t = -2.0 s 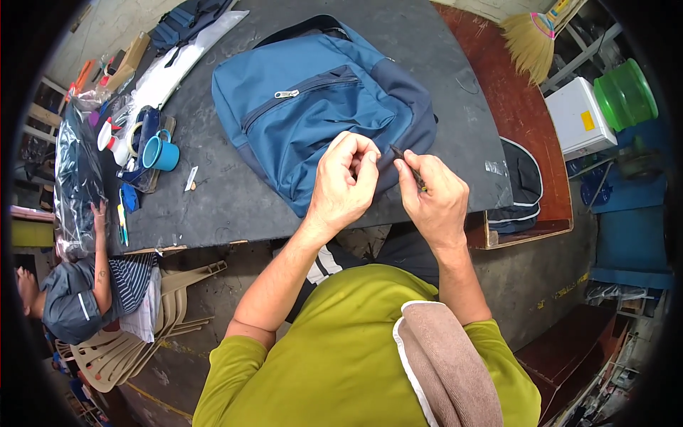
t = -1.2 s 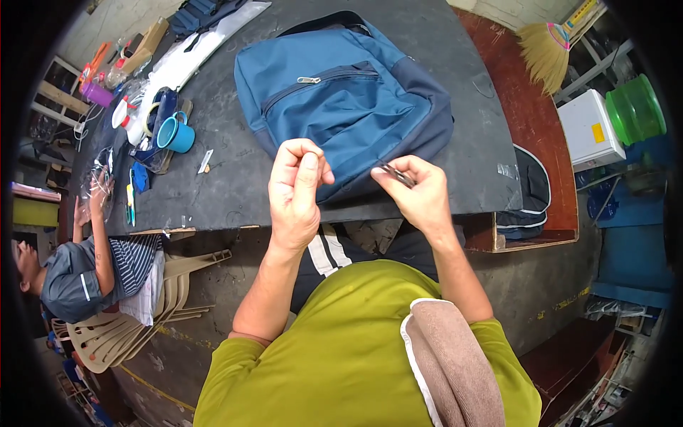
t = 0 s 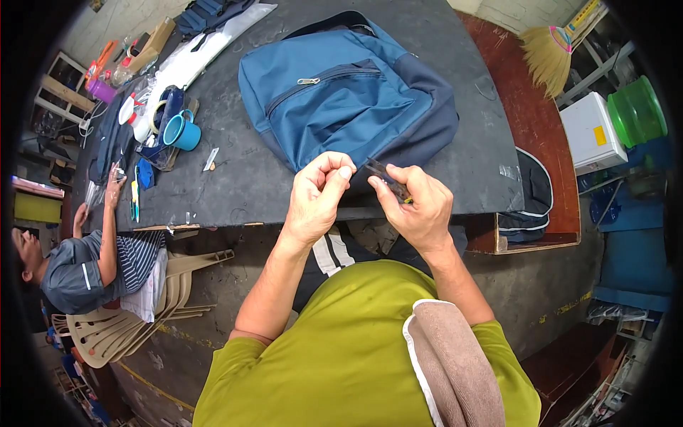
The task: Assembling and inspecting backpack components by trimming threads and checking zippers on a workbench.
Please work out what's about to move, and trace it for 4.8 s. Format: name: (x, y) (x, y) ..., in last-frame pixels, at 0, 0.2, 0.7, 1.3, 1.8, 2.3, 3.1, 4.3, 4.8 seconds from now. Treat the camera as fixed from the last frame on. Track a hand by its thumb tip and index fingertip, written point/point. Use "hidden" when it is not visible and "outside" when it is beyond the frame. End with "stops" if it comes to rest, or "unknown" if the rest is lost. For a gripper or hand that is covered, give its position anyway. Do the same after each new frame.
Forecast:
blue and navy backpack: (348, 105) (348, 104) (348, 105) (349, 104) (347, 108) (347, 108) (346, 113) (370, 98) (364, 95)
small black thread snips: (390, 181) (387, 179) (403, 181) (384, 193) (374, 188) (376, 187) (432, 174) (427, 158) (447, 163)
left hand: (349, 168)/(352, 169) (349, 166)/(353, 167) (353, 179)/(351, 149) (325, 170)/(327, 173) (340, 169)/(339, 174) (340, 168)/(342, 171) (297, 174)/(284, 149) (369, 126)/(365, 119) (339, 116)/(340, 115)
right hand: (376, 181)/(391, 173) (374, 177)/(390, 171) (389, 178)/(406, 167) (369, 193)/(385, 180) (361, 185)/(377, 181) (363, 186)/(380, 182) (404, 165)/(426, 189) (404, 161)/(409, 171) (425, 162)/(422, 168)

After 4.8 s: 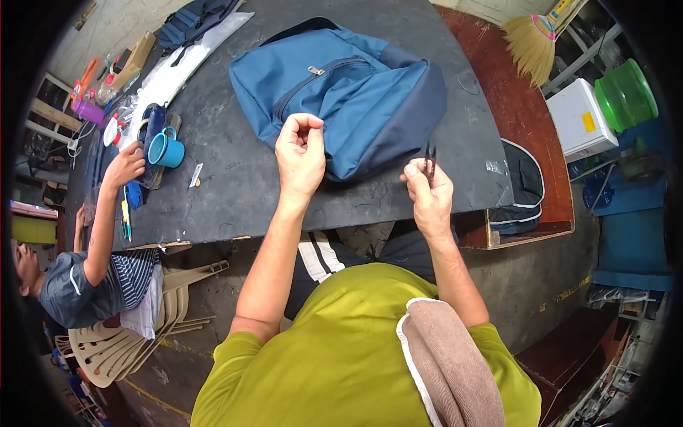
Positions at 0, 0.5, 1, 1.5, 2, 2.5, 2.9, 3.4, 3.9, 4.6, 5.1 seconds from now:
blue and navy backpack: (341, 100) (344, 114) (346, 120) (342, 128) (342, 122) (368, 71) (365, 92) (366, 89) (375, 98) (370, 98) (369, 92)
small black thread snips: (430, 163) (432, 161) (433, 93) (511, 136) (421, 195) hidden hidden hidden (519, 129) (497, 150) (471, 174)
left hand: (319, 124)/(320, 122) (347, 166)/(348, 166) (341, 147)/(328, 133) (318, 174)/(318, 165) (234, 183)/(235, 182) (236, 175)/(207, 138) (266, 155)/(256, 118) (354, 158)/(312, 101) (326, 163)/(329, 152) (407, 172)/(399, 138) (397, 160)/(400, 145)
right hand: (408, 165)/(406, 170) (404, 163)/(426, 179) (430, 95)/(433, 83) (490, 122)/(493, 150) (417, 193)/(426, 192) (504, 88)/(504, 63) (466, 120)/(465, 130) (425, 120)/(413, 140) (490, 112)/(497, 134) (468, 139)/(469, 151) (430, 159)/(441, 165)

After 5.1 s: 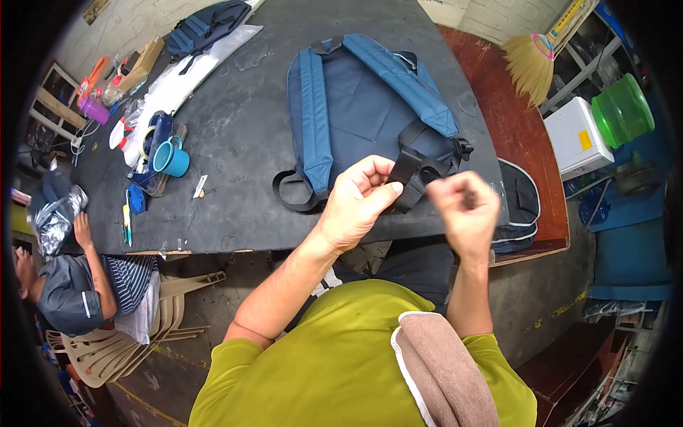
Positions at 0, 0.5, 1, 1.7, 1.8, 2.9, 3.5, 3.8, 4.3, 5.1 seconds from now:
blue and navy backpack: (374, 117) (360, 111) (374, 113) (376, 117) (376, 118) (376, 120) (365, 150) (354, 186) (358, 183) (363, 183)
small black thread snips: (468, 197) (461, 210) (475, 171) (480, 169) (477, 172) (466, 201) (443, 199) (433, 199) (419, 197) (432, 187)
left hand: (398, 184)/(402, 169) (418, 205)/(421, 189) (419, 179)/(437, 167) (430, 191)/(447, 174) (431, 191)/(447, 174) (431, 196)/(437, 170) (328, 228)/(360, 222) (246, 299)/(300, 270) (389, 180)/(402, 161) (402, 178)/(402, 175)
right hand: (430, 184)/(439, 189) (429, 214)/(443, 211) (450, 168)/(452, 170) (467, 173)/(476, 154) (468, 176)/(478, 156) (467, 203)/(474, 183) (413, 147)/(437, 154) (416, 161)/(433, 166) (402, 191)/(407, 193) (420, 186)/(433, 181)

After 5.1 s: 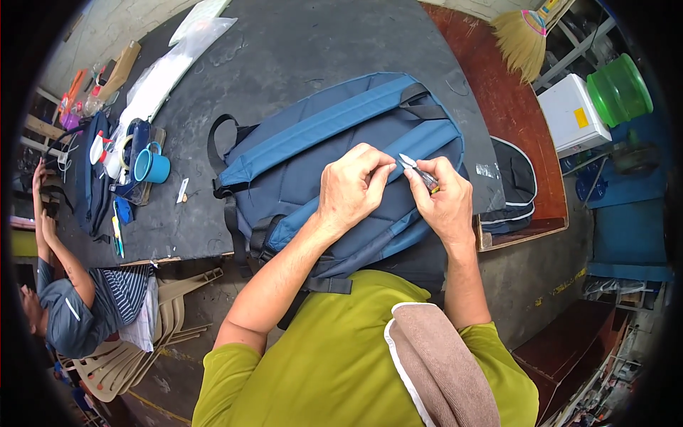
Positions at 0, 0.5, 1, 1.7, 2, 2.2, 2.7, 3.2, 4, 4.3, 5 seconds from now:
blue and navy backpack: (346, 173) (342, 174) (341, 178) (343, 179) (339, 181) (339, 181) (335, 183) stops
small black thread snips: (420, 173) (431, 178) (410, 191) (394, 198) (395, 194) (402, 166) (381, 162) (300, 208) (305, 216) (300, 161) (267, 187)
left hand: (387, 165)/(387, 162) (359, 247)/(359, 245) (365, 197)/(357, 194) (363, 198)/(356, 198) (361, 220)/(354, 220) (313, 334)/(313, 324) (279, 222)/(262, 195) (286, 227)/(283, 230) (266, 236)/(264, 247) (256, 193)/(242, 189) (262, 199)/(256, 195)
right hand: (408, 172)/(421, 166) (419, 178)/(429, 171) (400, 192)/(412, 179) (382, 199)/(396, 198) (385, 193)/(397, 185) (398, 172)/(404, 160) (367, 162)/(381, 141) (307, 216)/(301, 200) (311, 220)/(304, 208) (294, 177)/(289, 154) (278, 189)/(279, 180)

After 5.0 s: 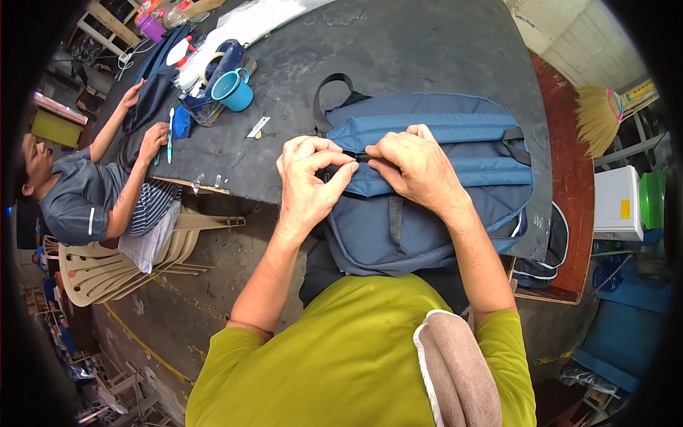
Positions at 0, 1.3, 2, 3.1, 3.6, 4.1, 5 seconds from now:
blue and navy backpack: (425, 181) (423, 180) (421, 181) (426, 184) (408, 198) stops
small black thread snips: (363, 157) (372, 132) (332, 147) (511, 179) (491, 178) (491, 172) (488, 169)
left hand: (349, 167)/(346, 160) (319, 149)/(316, 145) (314, 147)/(311, 146) (302, 168)/(302, 146) (419, 110)/(432, 95) (449, 168)/(453, 162) (451, 163)/(449, 159)
right hand: (372, 164)/(378, 156) (358, 138)/(364, 117) (335, 154)/(341, 142) (504, 182)/(512, 164) (482, 180)/(486, 192) (479, 172)/(488, 188) (481, 172)/(484, 166)

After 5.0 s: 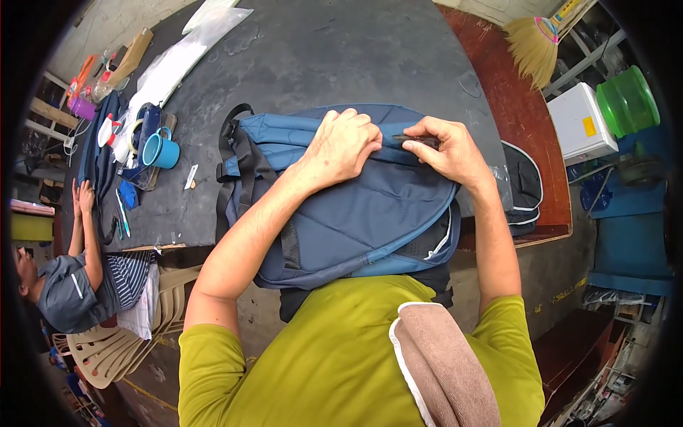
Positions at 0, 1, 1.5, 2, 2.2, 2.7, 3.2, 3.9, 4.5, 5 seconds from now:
small black thread snips: (414, 139) (396, 148) (400, 146) (411, 143) (405, 140) (378, 133) (364, 134) (354, 135) (392, 152) (386, 141)
left hand: (375, 147)/(371, 144) (373, 148)/(373, 148) (374, 142)/(372, 144) (344, 107)/(346, 112) (339, 129)/(334, 121) (330, 155)/(304, 164) (330, 151)/(306, 166) (336, 155)/(311, 173) (142, 184)/(126, 147) (275, 178)/(275, 163)
right hand: (407, 145)/(409, 138) (402, 155)/(402, 142) (402, 154)/(403, 141) (403, 150)/(404, 137) (398, 146)/(400, 132) (375, 138)/(374, 126) (366, 139)/(366, 127) (362, 141)/(358, 130) (392, 161)/(389, 152) (379, 154)/(386, 139)

